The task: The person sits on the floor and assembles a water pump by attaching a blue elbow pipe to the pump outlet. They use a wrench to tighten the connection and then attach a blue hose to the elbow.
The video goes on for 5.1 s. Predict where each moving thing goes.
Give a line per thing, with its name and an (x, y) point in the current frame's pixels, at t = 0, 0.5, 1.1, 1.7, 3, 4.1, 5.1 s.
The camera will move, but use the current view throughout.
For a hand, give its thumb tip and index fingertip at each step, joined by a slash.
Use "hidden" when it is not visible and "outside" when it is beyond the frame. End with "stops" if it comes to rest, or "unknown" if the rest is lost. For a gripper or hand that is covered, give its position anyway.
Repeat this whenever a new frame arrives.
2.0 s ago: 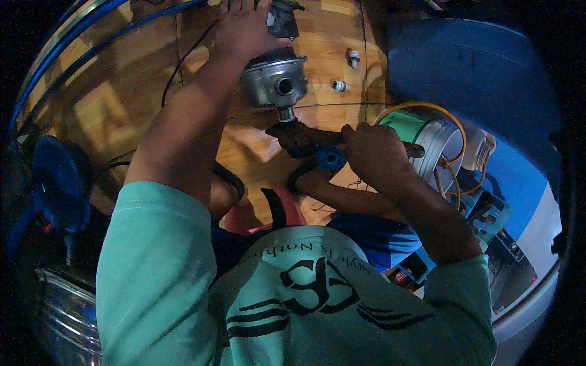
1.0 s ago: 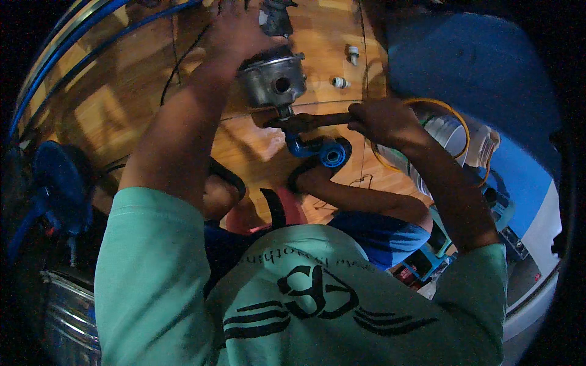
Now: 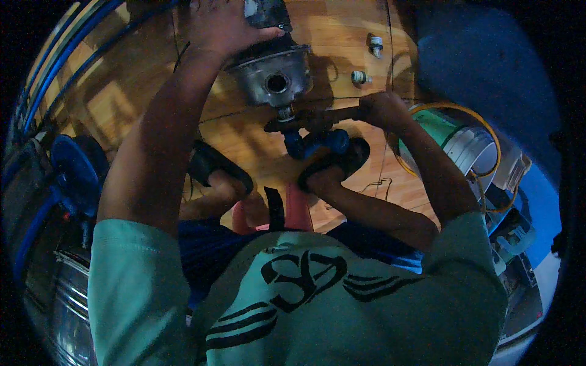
rusty pipe wrench: (337, 115) (338, 136) (343, 126) (335, 114) (335, 132) (336, 116) (342, 131)
blue double-elbow pipe: (311, 145) (308, 152) (310, 146) (295, 145) (288, 150) (285, 145) (278, 151)
right hand: (356, 118)/(364, 109) (345, 152)/(363, 147) (359, 147)/(377, 129) (347, 117)/(357, 105) (345, 147)/(362, 137) (359, 123)/(372, 108) (361, 143)/(371, 131)

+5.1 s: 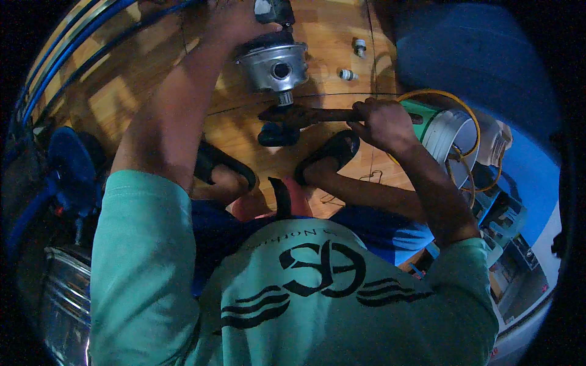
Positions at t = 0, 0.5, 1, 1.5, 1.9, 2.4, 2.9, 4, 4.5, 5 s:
rusty pipe wrench: (335, 115) (329, 105) (330, 102) (331, 100) (330, 99) (329, 99) (327, 98) (428, 151) (422, 150) (413, 142)
left hand: (273, 29)/outside (260, 32)/outside (259, 30)/outside (251, 37)/outside (251, 34)/outside (251, 34)/outside (252, 35)/outside (257, 156)/(259, 132) (218, 166)/(207, 142) (201, 157)/(196, 149)
right hand: (353, 124)/(360, 114) (351, 114)/(358, 104) (348, 112)/(360, 99) (348, 108)/(360, 95) (347, 107)/(359, 95) (345, 108)/(356, 95) (345, 107)/(355, 94) (428, 175)/(435, 171) (421, 171)/(429, 165) (415, 164)/(421, 158)

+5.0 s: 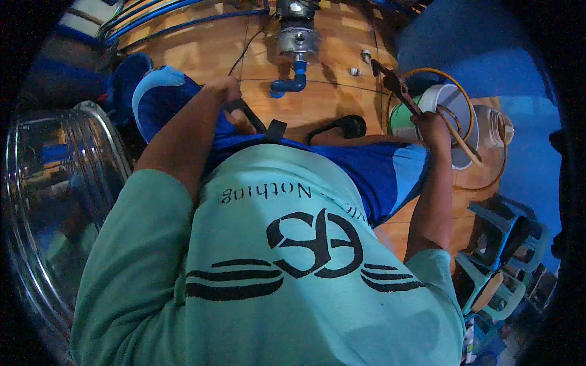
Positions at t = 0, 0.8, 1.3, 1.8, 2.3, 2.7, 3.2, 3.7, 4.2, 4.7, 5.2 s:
rusty pipe wrench: (406, 99) (360, 70) (330, 55) (337, 69) (336, 68) (336, 68) (336, 67) (337, 77) (362, 109) (357, 110) (357, 110)
left hand: (234, 96)/(232, 94) (252, 78)/(251, 77) (290, 24)/(273, 10) (308, 25)/(297, 3) (309, 24)/(296, 3) unknown
right hand: (411, 117)/(418, 120) (374, 84)/(382, 81) (340, 61)/(346, 58) (351, 73)/(355, 71) (348, 74)/(356, 70) (348, 74)/(356, 70) (348, 74)/(355, 70) (341, 83)/(350, 87) (361, 119)/(364, 119) (370, 80)/(369, 79) (364, 202)/(367, 197)

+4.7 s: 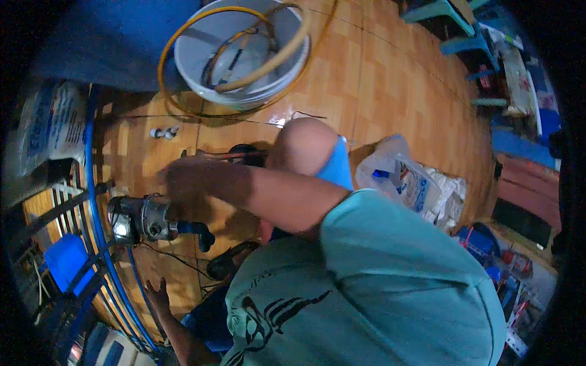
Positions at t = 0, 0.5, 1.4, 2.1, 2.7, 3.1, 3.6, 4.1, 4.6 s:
blue elbow pipe with union nut: hidden hidden (129, 170) (144, 204) (156, 204) (151, 204) (151, 205) (152, 210) (152, 203)
left hand: (162, 281)/(145, 280) (164, 294)/(145, 292) (148, 261)/(139, 256) (149, 226)/(153, 213) (154, 212)/(161, 200) (168, 212)/(159, 212) (165, 206)/(153, 208) (166, 207)/(153, 207) (167, 200)/(153, 201)
right hand: (184, 187)/(183, 180) (320, 145)/(316, 139) (143, 186)/(133, 154) (137, 211)/(148, 207) (167, 209)/(146, 209) (158, 208)/(141, 211) (152, 206)/(141, 211) (153, 219)/(142, 218) (159, 222)/(145, 208)

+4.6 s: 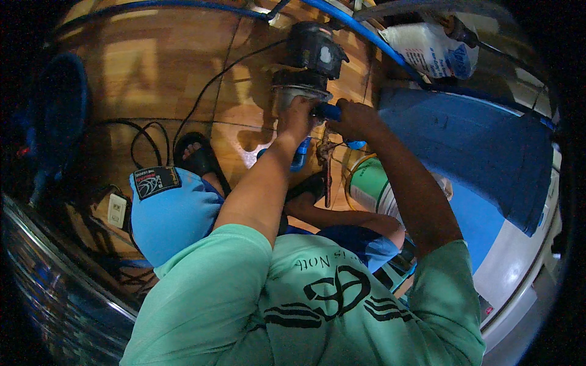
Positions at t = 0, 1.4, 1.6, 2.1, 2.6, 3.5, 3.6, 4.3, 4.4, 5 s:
blue elbow pipe with union nut: (333, 113) (339, 122) (334, 126) (333, 128) (340, 100) (340, 122) (339, 124) (315, 105) (328, 103) (339, 114)
left hand: (314, 117)/(318, 101) (320, 119)/(323, 103) (317, 114)/(317, 99) (317, 114)/(319, 100) (320, 119)/(321, 101) (319, 109)/(320, 102) (320, 106)/(320, 103) (309, 105)/(307, 99) (321, 110)/(316, 105) outside
right hand: (328, 125)/(339, 109) (336, 109)/(339, 105) (340, 118)/(322, 108) (346, 123)/(328, 110) (330, 116)/(343, 117) (335, 116)/(343, 114) (333, 112)/(341, 116) (320, 124)/(327, 96) (326, 118)/(340, 94) (348, 119)/(340, 95)

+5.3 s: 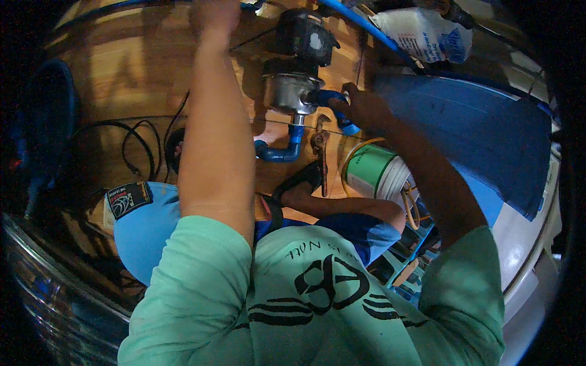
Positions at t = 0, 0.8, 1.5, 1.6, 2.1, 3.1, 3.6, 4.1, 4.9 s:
blue elbow pipe with union nut: (339, 105) (335, 107) (335, 107) (335, 107) (320, 105) (338, 110) (309, 106) (327, 94) (325, 106)
left hand: outside (313, 113)/(312, 113) (310, 133)/(307, 127) (305, 125)/(304, 123) (366, 26)/(360, 24) (320, 159)/(316, 169) (269, 157)/(266, 149) (293, 127)/(270, 117) (267, 109)/(253, 93)
right hand: (329, 104)/(344, 94) (325, 116)/(319, 113) (309, 170)/(310, 170) (299, 182)/(299, 179) (330, 100)/(315, 91) (355, 116)/(340, 102) (314, 114)/(317, 97) (334, 97)/(318, 67) (325, 99)/(331, 105)

